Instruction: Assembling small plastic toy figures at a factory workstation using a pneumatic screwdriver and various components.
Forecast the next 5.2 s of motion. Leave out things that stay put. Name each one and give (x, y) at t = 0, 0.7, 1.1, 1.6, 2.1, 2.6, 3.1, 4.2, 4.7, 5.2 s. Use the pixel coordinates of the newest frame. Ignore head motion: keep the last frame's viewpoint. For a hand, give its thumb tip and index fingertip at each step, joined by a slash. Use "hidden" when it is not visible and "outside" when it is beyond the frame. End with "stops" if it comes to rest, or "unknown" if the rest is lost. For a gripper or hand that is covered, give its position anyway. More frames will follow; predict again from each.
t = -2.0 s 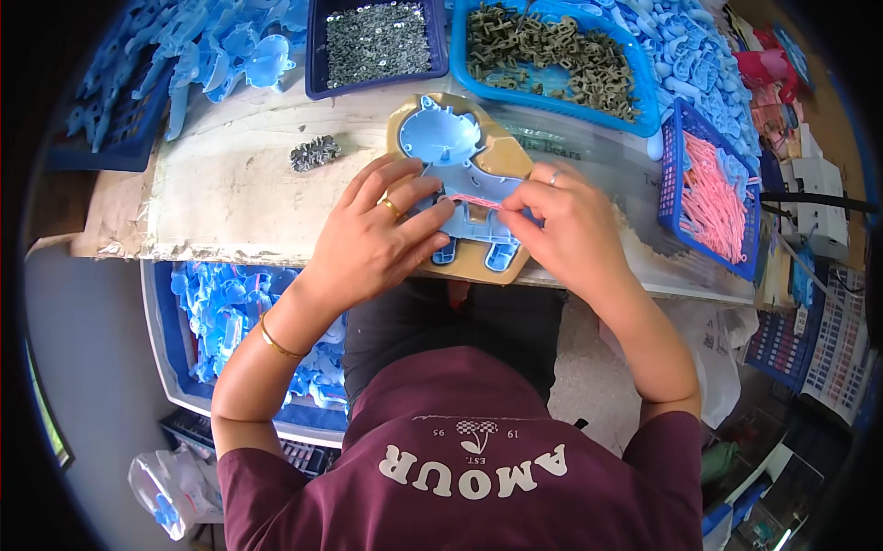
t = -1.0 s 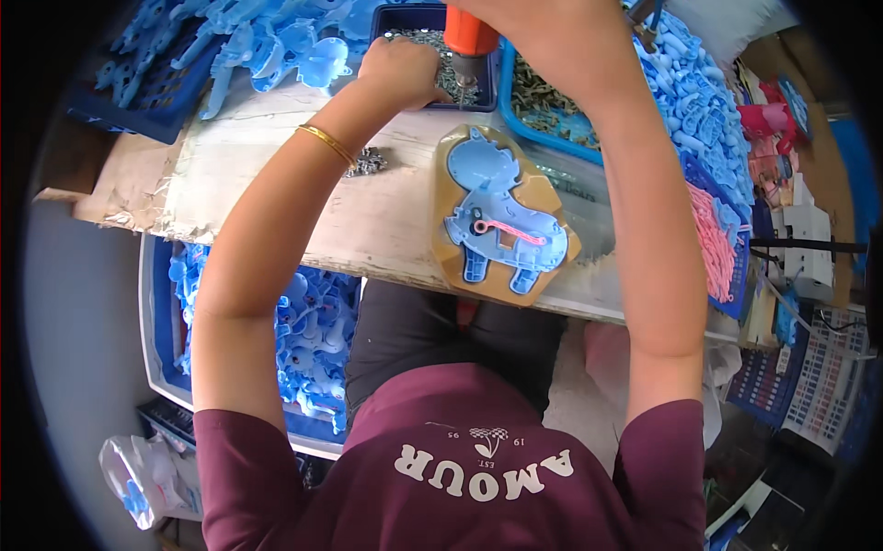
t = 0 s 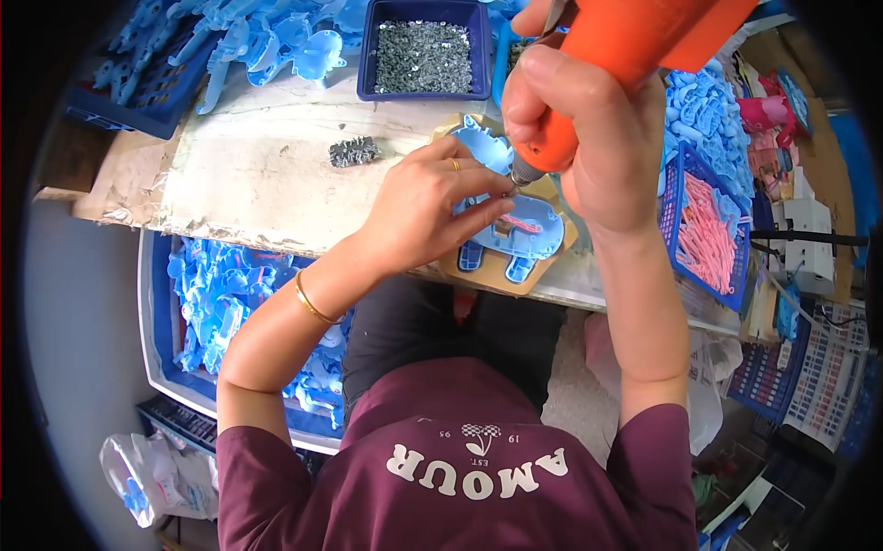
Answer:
orange electric screwdriver: (607, 62) (652, 91) (646, 114) (641, 126) (578, 21) stops
black and silver pneumatic screwdriver: hidden hidden hidden hidden hidden (653, 13) (608, 103) outside stops
blue toy leg piece: hidden hidden hidden hidden hidden hidden hidden hidden (565, 238) (488, 249)
left hand: (502, 208)/(504, 194) (524, 239)/(530, 217) (507, 259)/(514, 223) (507, 254)/(511, 223) (490, 259)/(503, 224) (488, 260)/(505, 223) (488, 257)/(505, 223) (210, 302)/(192, 247) (538, 263)/(582, 198) (479, 269)/(502, 239)
right hand: (523, 51)/(521, 28) (524, 131)/(527, 52) (572, 141)/(562, 113) (565, 154)/(564, 132) (725, 22)/outside unknown

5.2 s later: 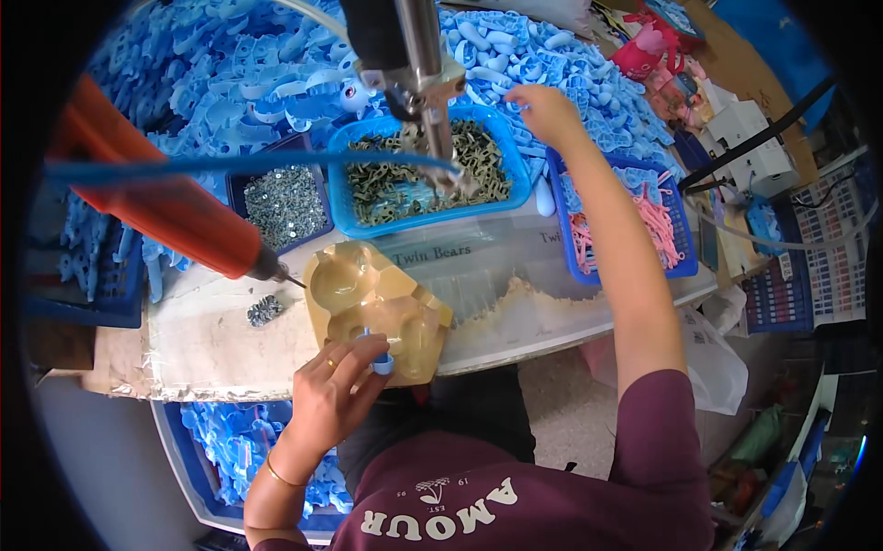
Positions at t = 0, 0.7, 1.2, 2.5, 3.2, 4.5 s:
blue toy leg piece: (378, 358) (423, 337) (424, 334) hidden hidden (414, 363)
blue toy leg piece: hidden (500, 150) (419, 291) (741, 269) hidden hidden
blue toy leg piece: hidden hidden hidden hidden (623, 222) (391, 328)
left hand: (381, 374)/(382, 347) (410, 377)/(420, 349) (419, 376)/(419, 352) (421, 341)/(429, 323) (428, 341)/(438, 326) (395, 406)/(402, 399)
right hand: (522, 109)/(514, 100) (505, 132)/(504, 124) (417, 276)/(414, 261) (750, 269)/(749, 280) (603, 228)/(610, 215) (371, 363)/(376, 325)

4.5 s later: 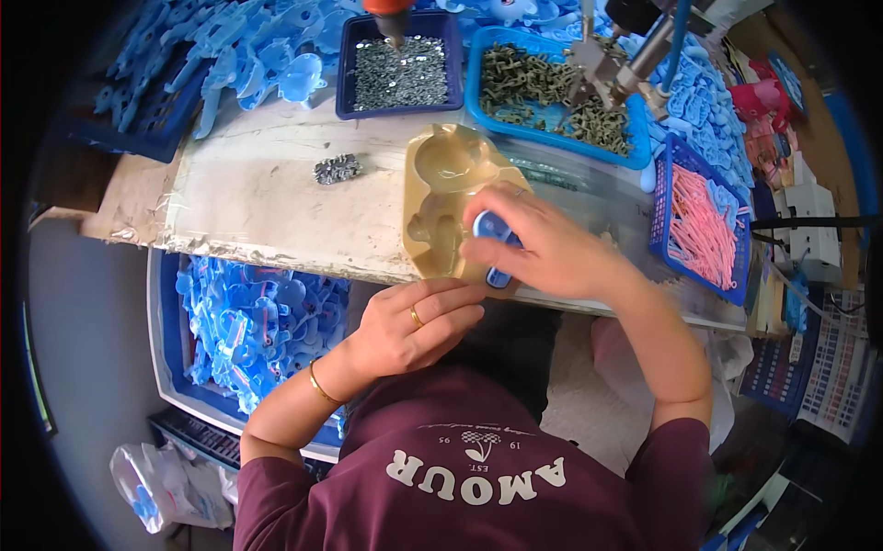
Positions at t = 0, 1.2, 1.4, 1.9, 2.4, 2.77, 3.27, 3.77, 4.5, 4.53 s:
blue toy leg piece: (493, 229) (452, 248) (454, 245) (446, 248) (451, 260) stops
blue toy body shell: hidden (284, 78) (286, 71) (277, 103) (328, 188) (479, 182) (479, 204) stops
left hand: (455, 316)/(478, 308) (312, 95)/(306, 86) (293, 90)/(286, 91) (286, 90)/(276, 86) (255, 209)/(280, 171) (422, 239)/(385, 155) (482, 262)/(488, 189) (484, 260)/(499, 196) (483, 261)/(494, 200) (483, 261)/(494, 201)
right hand: (463, 256)/(474, 220) (467, 233)/(462, 213) (478, 229)/(473, 217) (452, 247)/(447, 240) (398, 226)/(400, 154) (489, 245)/(474, 204) (519, 265)/(526, 202) (513, 268)/(524, 205) (548, 112)/(546, 100) (536, 110)/(536, 98)

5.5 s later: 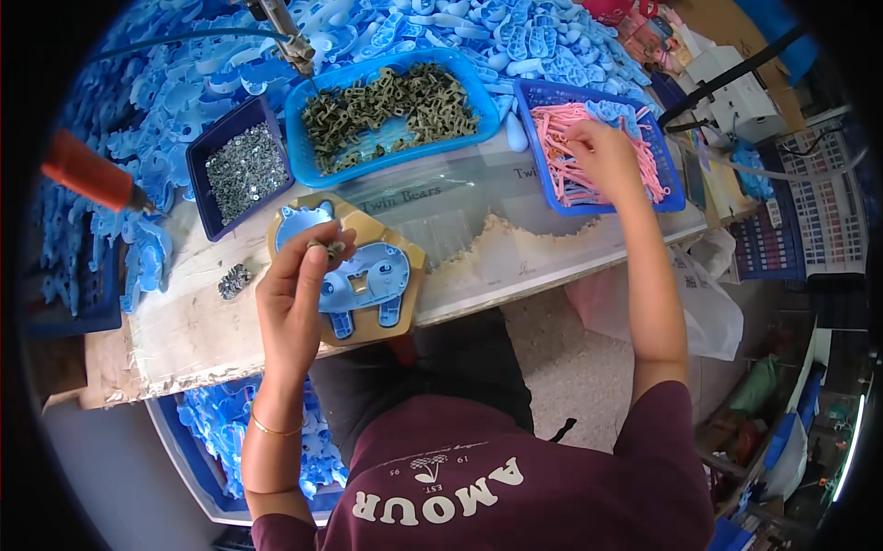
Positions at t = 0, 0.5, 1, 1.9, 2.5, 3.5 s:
small olive plastic linkage: (334, 249) (356, 265) (351, 266) (363, 265) (354, 290) (326, 280)
pink plastic lever: hidden (562, 141) (592, 125) (384, 252) (373, 282) (338, 282)
left hand: (318, 246)/(333, 226) (339, 264)/(344, 258) (332, 264)/(340, 255) (347, 253)/(355, 262) (343, 269)/(353, 272) (330, 308)/(324, 284)
right hand: (561, 146)/(560, 137) (565, 150)/(561, 132) (584, 128)/(579, 124) (398, 258)/(407, 248) (378, 292)/(367, 275) (357, 282)/(351, 276)

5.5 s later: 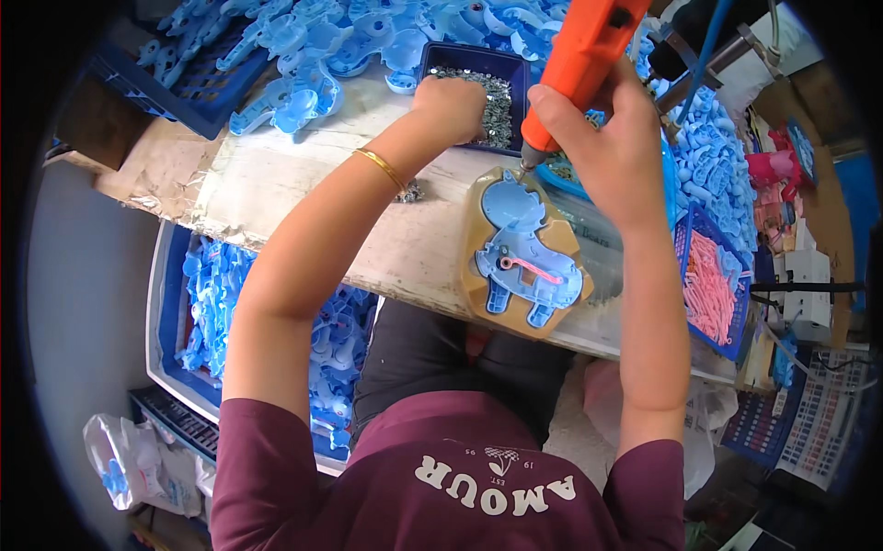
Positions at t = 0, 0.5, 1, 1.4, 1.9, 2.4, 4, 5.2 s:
orange electric screwdriver: (579, 62) (604, 71) (613, 75) (675, 124) (695, 173) (679, 195) hidden (533, 36)
black and silver pneumatic screwdriver: (690, 55) (690, 55) hidden hidden hidden hidden (685, 118) (672, 106)
blue toy leg piece: (539, 315) (539, 315) (539, 315) (539, 315) (539, 315) (539, 315) (539, 315) (455, 354)
blue toy leg piece: (498, 299) (498, 299) (498, 299) (498, 299) (498, 299) hidden hidden (397, 335)
blue toy body shell: (521, 248) (521, 248) (521, 248) (521, 248) (542, 252) (534, 248) (529, 250) (437, 278)
pink plastic lever: (531, 269) (531, 269) (531, 269) (531, 269) (531, 269) (531, 269) (531, 269) (448, 292)
left hand: (481, 136)/(463, 121) (480, 128)/(469, 123) (475, 116)/(473, 112) (540, 230)/(536, 215) (564, 273)/(561, 259) (541, 306)/(555, 270) (506, 308)/(530, 272) (393, 323)/(392, 305)
right hand: (531, 94)/(553, 47) (565, 106)/(576, 56) (569, 121)/(573, 68) (611, 152)/(601, 104) (610, 161)/(624, 121) (603, 217)/(606, 181) (781, 41)/(727, 5) (778, 106)/(757, 83)

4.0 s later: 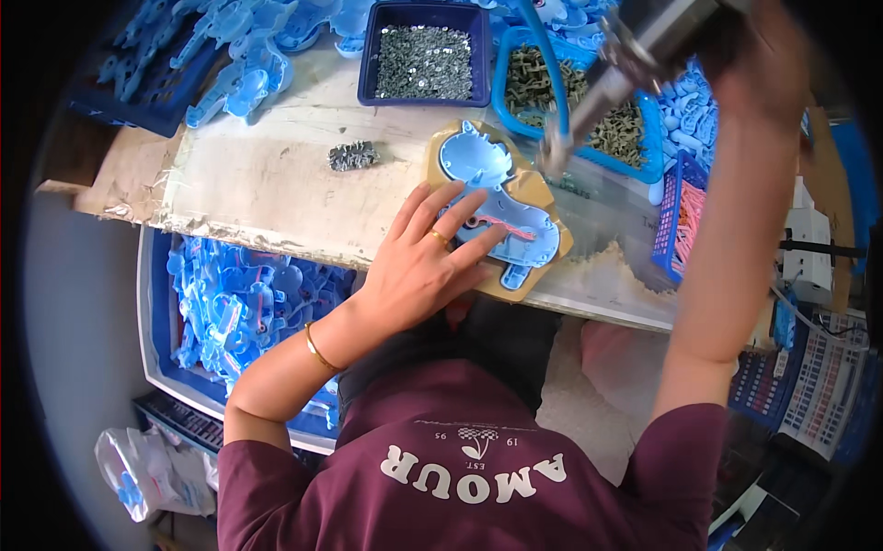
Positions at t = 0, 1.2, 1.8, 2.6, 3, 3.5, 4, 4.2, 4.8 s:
black and silver pneumatic screwdriver: (655, 44) (648, 47) (571, 12) (571, 12) (571, 12) (571, 12) (571, 12) (571, 12) hidden
blue toy leg piece: (515, 277) (413, 326) hidden hidden hidden hidden hidden hidden hidden
blue toy body shell: (497, 207) (402, 245) hidden hidden hidden hidden hidden hidden hidden
pink plastic lever: (506, 227) (419, 259) hidden hidden hidden hidden hidden hidden hidden
blue toy leg piece: hidden hidden (706, 132) (580, 237) (483, 233) (463, 249) stops
blue toy leg piece: hidden hidden hidden hidden (737, 156) (522, 260) (516, 258) (516, 258) hidden
blue toy body shell: (241, 85) (241, 85) (241, 85) (241, 85) (241, 85) (241, 85) (214, 99) (278, 176) (479, 188)
left hand: (478, 271)/(499, 230) (347, 298)/(344, 278) (282, 287)/(285, 239) (512, 278)/(542, 253) (458, 277)/(475, 249) (419, 239)/(432, 208) (189, 129)/(198, 115) (198, 201)/(228, 162) (452, 245)/(439, 168)

